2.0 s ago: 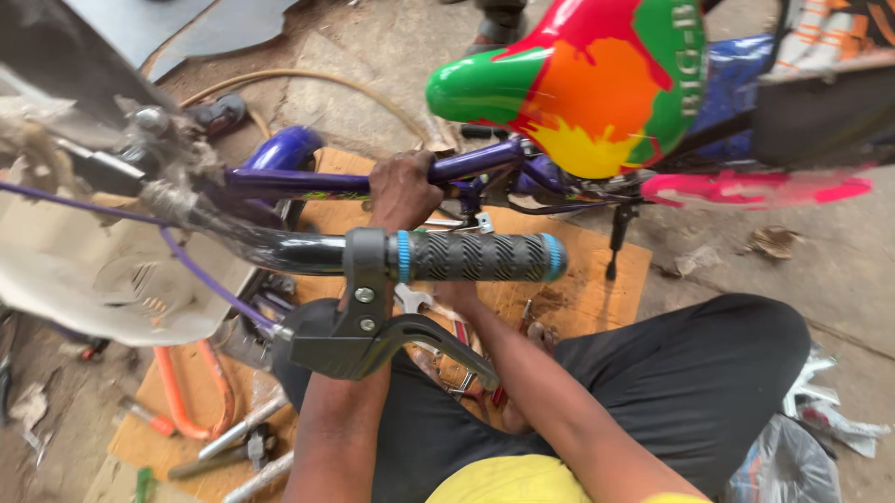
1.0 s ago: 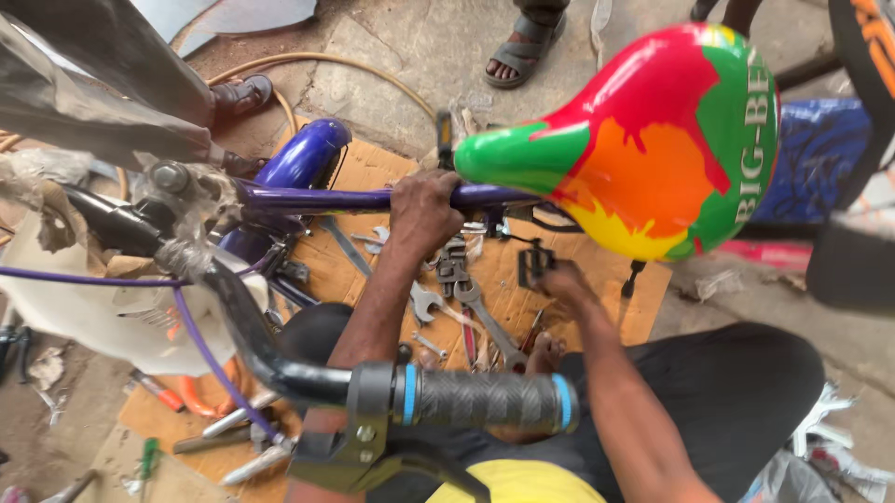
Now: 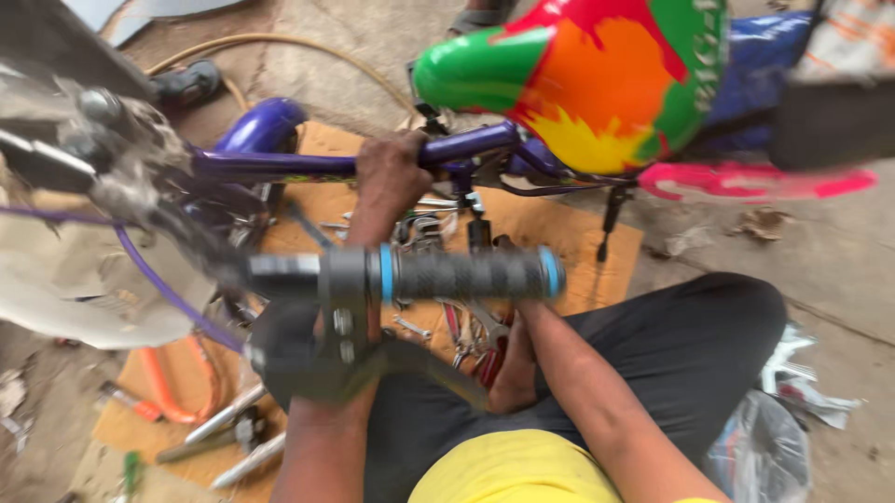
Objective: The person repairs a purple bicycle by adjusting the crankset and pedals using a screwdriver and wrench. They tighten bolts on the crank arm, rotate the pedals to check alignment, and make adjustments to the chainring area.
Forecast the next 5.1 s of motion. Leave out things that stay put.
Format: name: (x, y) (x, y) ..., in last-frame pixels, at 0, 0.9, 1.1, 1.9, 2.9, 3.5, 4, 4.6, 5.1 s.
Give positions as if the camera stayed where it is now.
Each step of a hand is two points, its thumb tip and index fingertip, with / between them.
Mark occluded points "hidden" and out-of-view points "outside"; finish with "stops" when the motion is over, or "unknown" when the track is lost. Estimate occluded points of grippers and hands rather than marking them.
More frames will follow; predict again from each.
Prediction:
purple children's bicycle: (445, 151) (437, 304) (573, 280) (452, 279) (445, 313) stops
green bicycle mirror: hidden hidden hidden hidden outside outside outside (337, 409) (456, 297)
small metal clamp: hidden hidden hidden hidden outside outside (93, 419) (286, 359) (382, 329)
left hand: (437, 170)/(424, 150) outside (536, 500)/outside outside outside outside outside/(9, 438) (294, 368)/(331, 340) (389, 317)/(385, 306)
right hand: (483, 253)/(499, 250) (659, 137)/(687, 128) (651, 103)/(667, 109) (715, 159)/(715, 147) (634, 224)/(666, 194) (505, 252)/(504, 240) (467, 296)/(470, 283) (376, 376)/(375, 358) (481, 312)/(471, 303)

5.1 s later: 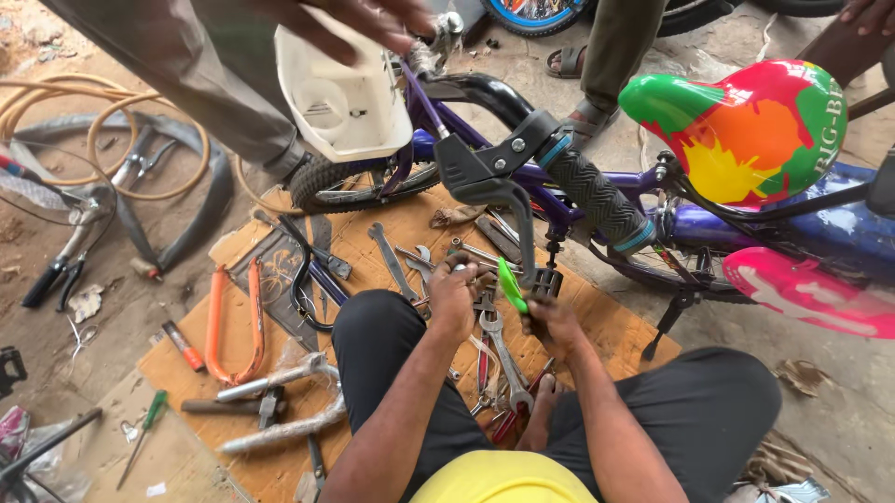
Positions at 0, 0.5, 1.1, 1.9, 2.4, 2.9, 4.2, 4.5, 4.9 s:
green bicycle mirror: (512, 286) (554, 335) (569, 317) stops
small metal clamp: (460, 270) (504, 255) (538, 263) (712, 114) (558, 120) (559, 153) (543, 161) (547, 149) (564, 136)
left hand: (472, 261)/(470, 252) (504, 256)/(505, 247) (533, 274)/(540, 247) (498, 210)/(510, 198) (468, 217)/(463, 217) (538, 143)/(542, 126) (539, 171)/(565, 103) (537, 173)/(561, 101) (549, 172)/(560, 111)
right hand: (529, 304)/(521, 297) (543, 295)/(544, 286) (547, 273)/(544, 257) (749, 117)/(746, 103) (605, 99)/(586, 79) (581, 124)/(569, 121) (549, 176)/(571, 90) (568, 152)/(569, 85) (585, 139)/(574, 103)

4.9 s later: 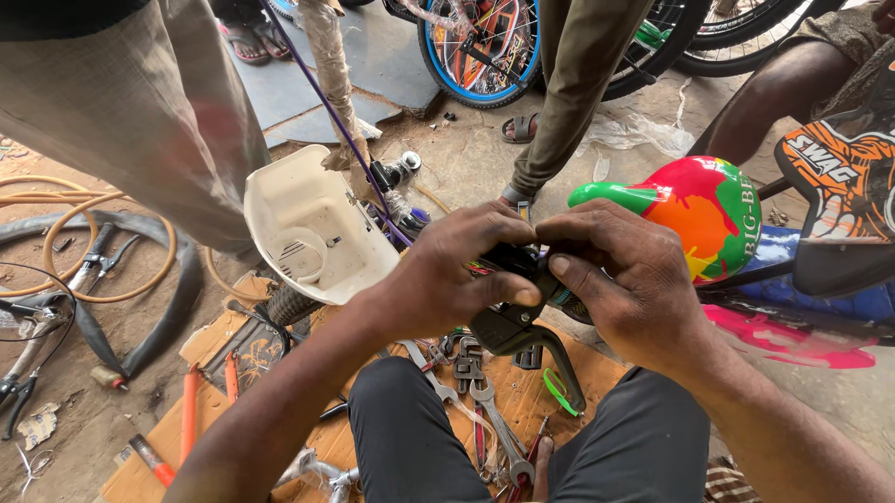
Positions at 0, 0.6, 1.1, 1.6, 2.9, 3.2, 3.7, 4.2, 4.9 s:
green bicycle mirror: (559, 393) (559, 393) (559, 393) (559, 393) (559, 393) (559, 393) (559, 393) (559, 393) (535, 386)
small metal clamp: (538, 260) (541, 253) hidden hidden hidden hidden (549, 254) (535, 239) (535, 239)
left hand: (530, 303)/(532, 240) (533, 287)/(534, 228) (545, 288)/(529, 237) (537, 281)/(532, 249) (518, 289)/(531, 245) (513, 290)/(528, 261) (525, 278)/(553, 233) (518, 281)/(548, 212) (493, 356)/(487, 349)
right hand: (558, 263)/(544, 232) (550, 277)/(540, 235) (524, 296)/(541, 245) (518, 290)/(537, 264) (531, 297)/(520, 251) (537, 296)/(531, 269) (550, 295)/(550, 240) (613, 310)/(608, 304) (538, 398)/(541, 375)

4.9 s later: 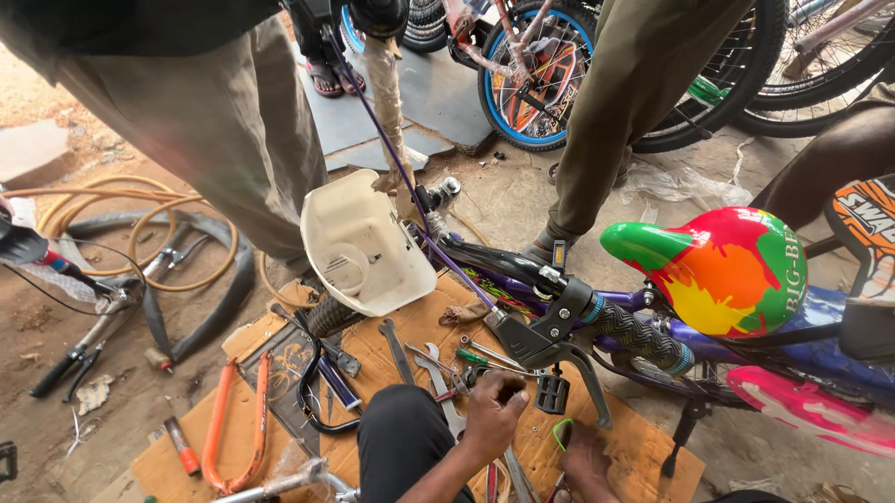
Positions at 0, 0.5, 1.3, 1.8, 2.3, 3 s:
green bicycle mirror: (562, 435) (535, 426) (555, 381) (518, 425) (512, 429) (509, 428)
left hand: (524, 394)/(519, 386) (511, 382)/(502, 393) (528, 402)/(537, 390) (530, 398)/(539, 391) (535, 411)/(535, 402) (525, 409)/(531, 403)
right hand: (564, 449)/(569, 425) (528, 427)/(527, 419) (592, 383)/(577, 372) (550, 388)/(541, 382) (549, 396)/(542, 394) (541, 410)/(545, 396)

